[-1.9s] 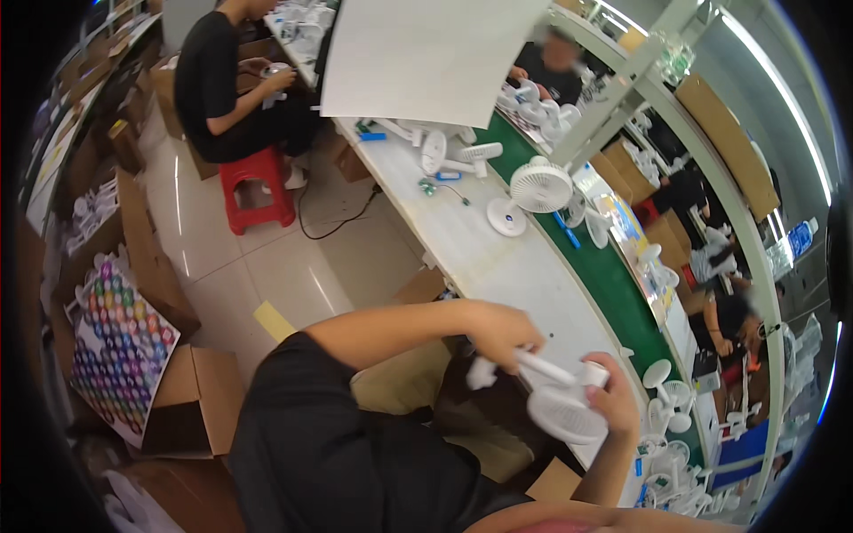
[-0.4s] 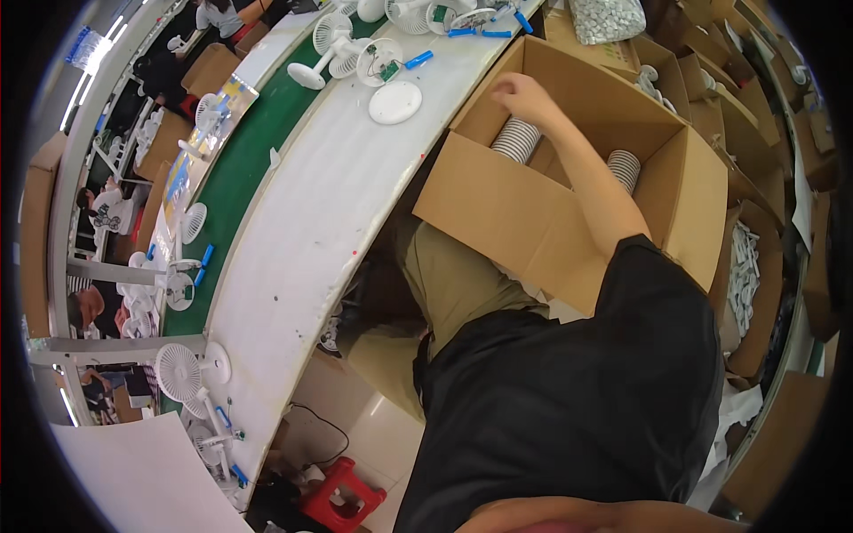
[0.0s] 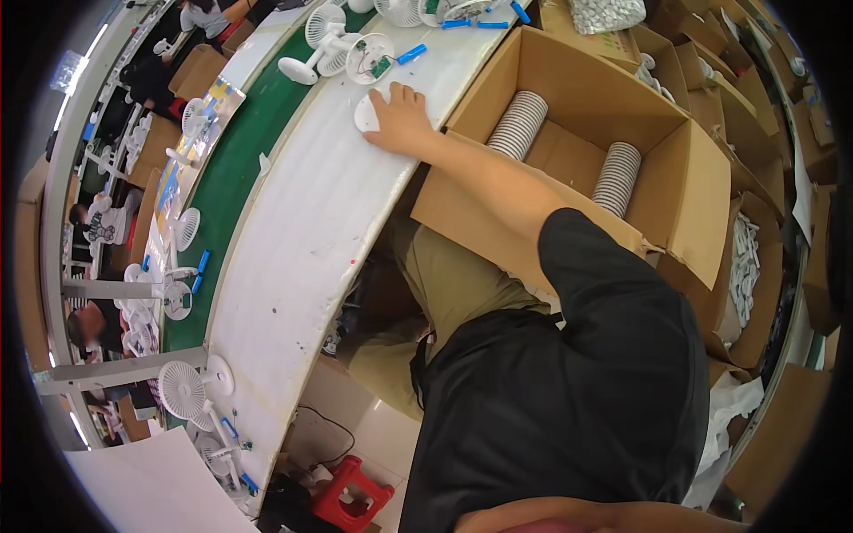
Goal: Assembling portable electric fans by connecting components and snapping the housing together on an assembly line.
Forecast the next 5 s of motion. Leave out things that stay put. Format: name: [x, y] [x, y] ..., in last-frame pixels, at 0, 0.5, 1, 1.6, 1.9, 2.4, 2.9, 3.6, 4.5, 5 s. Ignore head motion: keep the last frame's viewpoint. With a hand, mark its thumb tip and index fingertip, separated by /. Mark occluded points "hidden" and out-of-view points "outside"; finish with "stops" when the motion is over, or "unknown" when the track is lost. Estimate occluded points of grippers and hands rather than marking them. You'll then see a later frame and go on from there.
white desk fan with blue battery: [181, 247] [181, 247] [181, 247] [176, 254] [191, 234] [208, 265] [182, 240] [175, 244] [180, 242] [188, 239]
round white base cover: [376, 113] [381, 107] [381, 107] [374, 105] [385, 102] [386, 94] stops
left hand: [231, 471]/[224, 477] [234, 466]/[234, 466] [309, 528]/[310, 522] [177, 275]/[170, 266] [182, 242]/[176, 233] [189, 264]/[182, 259] [171, 252]/[168, 260] [166, 253]/[164, 256] [169, 250]/[157, 242] [176, 243]/[165, 233]
right hand: [368, 125]/[373, 92] [348, 63]/[357, 36] [351, 41]/[358, 26] [381, 118]/[383, 86] [385, 115]/[387, 84] [291, 162]/[277, 131] [178, 212]/[181, 215] [164, 217]/[162, 211] [166, 232]/[163, 235] [178, 228]/[174, 231]

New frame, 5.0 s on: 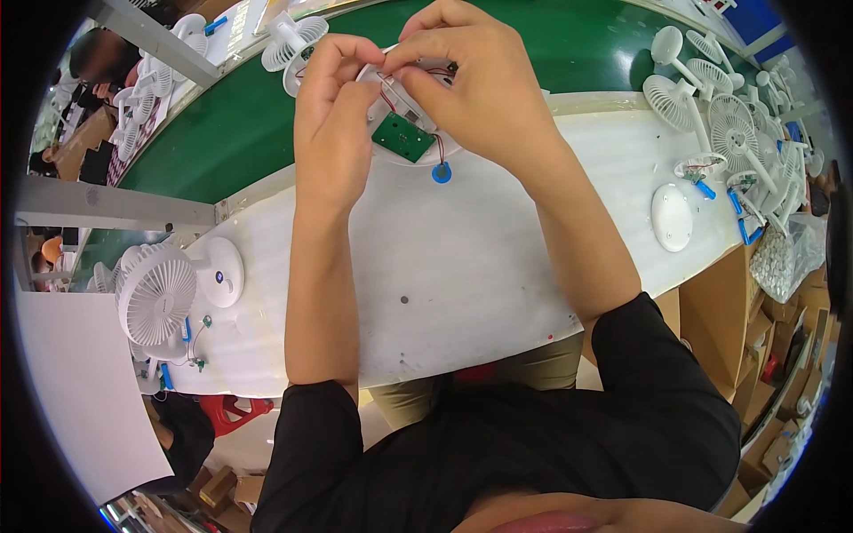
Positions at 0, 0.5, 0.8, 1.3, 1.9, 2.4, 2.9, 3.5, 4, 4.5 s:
white desk fan with blue battery: [404, 107] [427, 112] [430, 112] [421, 93] [397, 63] [441, 68] [429, 71] [352, 75] [188, 104] [389, 41]
white desk fan with blue battery: [295, 48] [295, 48] [295, 48] [295, 48] [295, 48] [295, 48] [295, 48] [295, 48] [372, 49] [359, 238]
left hand: [379, 91]/[381, 55] [404, 103]/[403, 66] [407, 106]/[411, 74] [372, 99]/[366, 90] [357, 82]/[340, 66] [396, 94]/[384, 51] [387, 98]/[391, 55] [245, 94]/[252, 59] [114, 166]/[111, 138] [319, 79]/[313, 29]
right hand: [409, 75]/[397, 71] [422, 70]/[409, 64] [431, 72]/[418, 66] [484, 27]/[472, 23] [453, 18]/outside [486, 41]/[467, 20] [466, 66]/[435, 42] [477, 41]/outside [376, 61]/[408, 34] [547, 206]/[584, 164]

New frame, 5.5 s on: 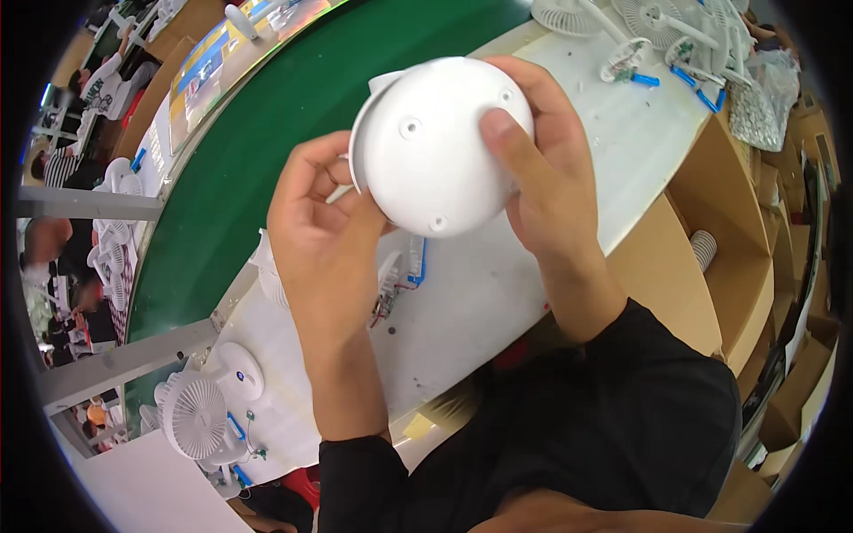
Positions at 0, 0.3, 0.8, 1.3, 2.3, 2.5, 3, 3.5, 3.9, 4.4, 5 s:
white desk fan with blue battery: [420, 140] [434, 144] [444, 158] [446, 183] [239, 279] [217, 295] [230, 286] [240, 270] [232, 292] [238, 307] [330, 83]
round white base cover: [444, 147] [463, 170] [459, 217] [458, 248] [244, 340] [234, 358] [245, 360] [245, 366] [255, 375] [265, 396] [265, 172]
left hand: [385, 187]/[351, 134] [400, 238]/[384, 154] [461, 272]/[408, 209] [461, 296]/[413, 230] [164, 362]/[165, 326] [165, 395]/[160, 352] [146, 369]/[161, 321] [135, 368]/[149, 327] [147, 396]/[174, 344] [174, 412]/[193, 342] [186, 237]/[164, 173]
right hand: [484, 117]/[480, 69] [511, 160]/[509, 86] [492, 239]/[517, 138] [483, 281]/[507, 179] [260, 340]/[216, 267] [248, 349]/[192, 285] [267, 358]/[200, 263] [295, 388]/[186, 261] [288, 385]/[179, 236] [312, 399]/[167, 235] [310, 192]/[225, 128]

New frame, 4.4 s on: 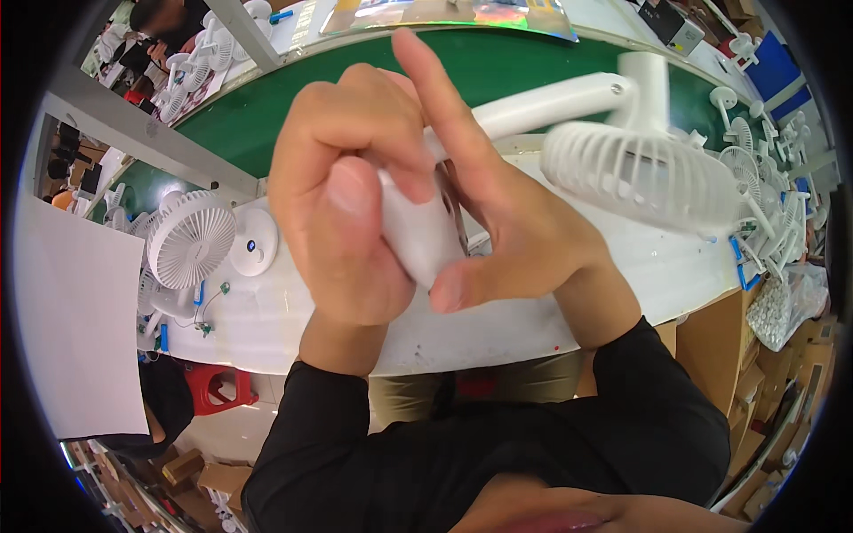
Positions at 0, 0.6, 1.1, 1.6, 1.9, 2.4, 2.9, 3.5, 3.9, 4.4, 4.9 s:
white desk fan with blue battery: [540, 140] [546, 86] [543, 62] [634, 119] stops
white desk fan with blue battery: [464, 217] [464, 217] [464, 217] [464, 217] [464, 217] [464, 217] [464, 217] [445, 212] [427, 244] [421, 324] [471, 362]
round white base cover: [407, 233] [458, 97] [507, 62] [624, 132] stops
bunch of round white base covers: hidden hidden hidden [682, 380] [682, 380] [623, 366] [596, 360] [669, 360] [646, 210] [621, 235] [621, 235]
left hand: [279, 172]/[395, 133] [383, 76]/[399, 22] [401, 78]/[418, 69] [297, 130]/[301, 96] [256, 211]/[234, 172] [240, 177]/[231, 157] [229, 191]/[221, 171] [333, 201]/[332, 193] [387, 199]/[386, 183] [390, 260]/[399, 237] [455, 301]/[475, 280]
right hand: [409, 277]/[394, 56] [456, 138]/[442, 43] [509, 67]/[512, 52] [652, 328]/[653, 321] [580, 318]/[589, 313] [539, 310]/[552, 308] [554, 347]/[562, 339] [661, 368]/[668, 351] [650, 224]/[657, 194] [486, 311]/[483, 280] [506, 312]/[485, 300]

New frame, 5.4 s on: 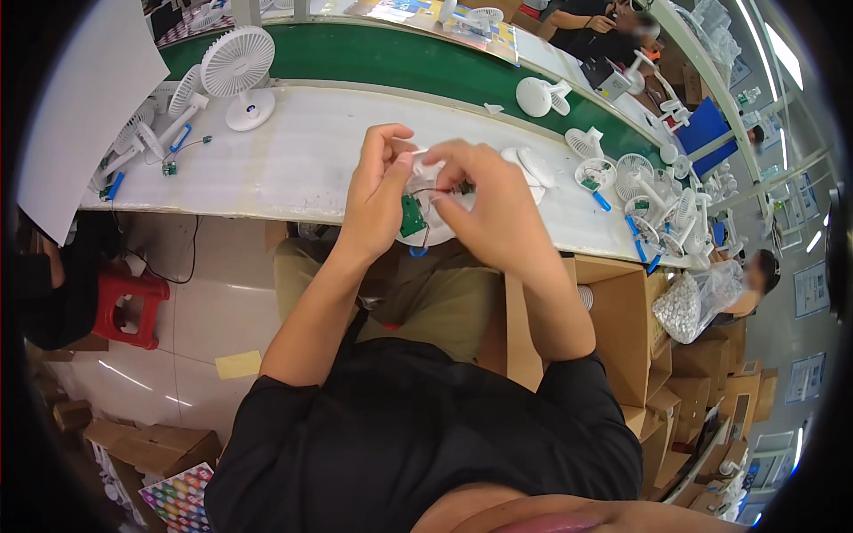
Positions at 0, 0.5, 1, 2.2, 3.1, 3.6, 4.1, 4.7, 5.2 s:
white desk fan with blue battery: [420, 197] [407, 192] [391, 196] [454, 129] [463, 100] [465, 94] [495, 93] [470, 124] [470, 143]
round white base cover: [536, 167] [536, 167] [536, 167] [536, 167] [536, 167] [521, 136] [503, 131] [481, 134] [482, 159]
left hand: [405, 159]/[416, 146] [397, 188]/[391, 177] [371, 186]/[367, 175] [406, 142]/[401, 143] [395, 117]/[385, 118] [336, 131]/[334, 123] [349, 138]/[333, 106] [409, 157]/[389, 120] [430, 189]/[399, 147]
right hand: [445, 202]/[430, 169] [421, 185]/[410, 173] [395, 181]/[379, 169] [511, 154]/[500, 136] [443, 137]/[438, 114] [528, 140]/[539, 135] [497, 146]/[507, 124] [491, 147]/[497, 108] [504, 167]/[514, 122]

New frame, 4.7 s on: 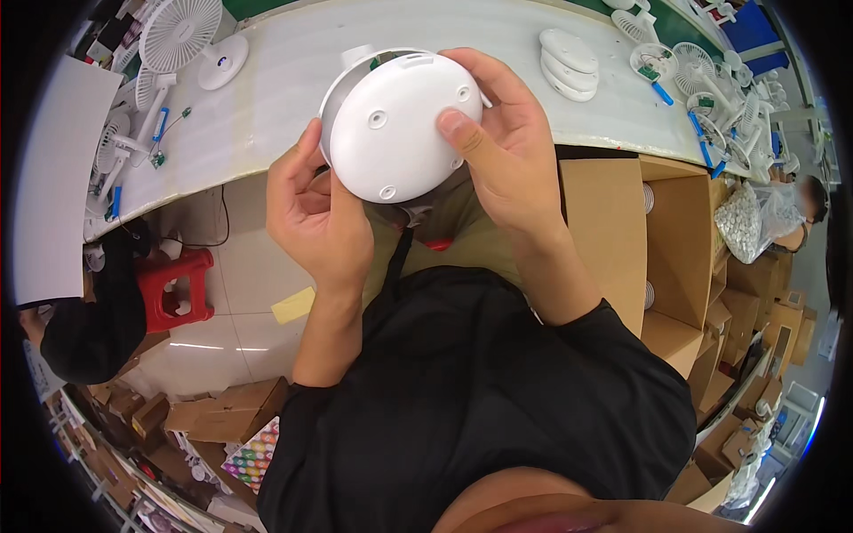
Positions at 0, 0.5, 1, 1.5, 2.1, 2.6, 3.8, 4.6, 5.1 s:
white desk fan with blue battery: [386, 117] [404, 134] [398, 167] [389, 171] [434, 157] [379, 151] [477, 181] [447, 32] outside
round white base cover: [407, 128] [421, 160] [417, 231] [410, 243] [360, 224] [272, 224] [352, 252] [419, 74] outside
left hand: [346, 157]/[306, 122] [358, 220]/[317, 164] [363, 270]/[316, 190] [300, 268]/[339, 219] [270, 182]/[351, 173] [174, 151]/[253, 149] [228, 171]/[337, 172] [346, 54]/[363, 47] [263, 80]/[262, 81]
right hand: [443, 125]/[446, 60] [455, 167]/[463, 88] [455, 262]/[476, 144] [409, 275]/[386, 190] [390, 243]/[352, 140] [327, 252]/[306, 137] [394, 299]/[348, 127] [437, 98]/[433, 62] outside

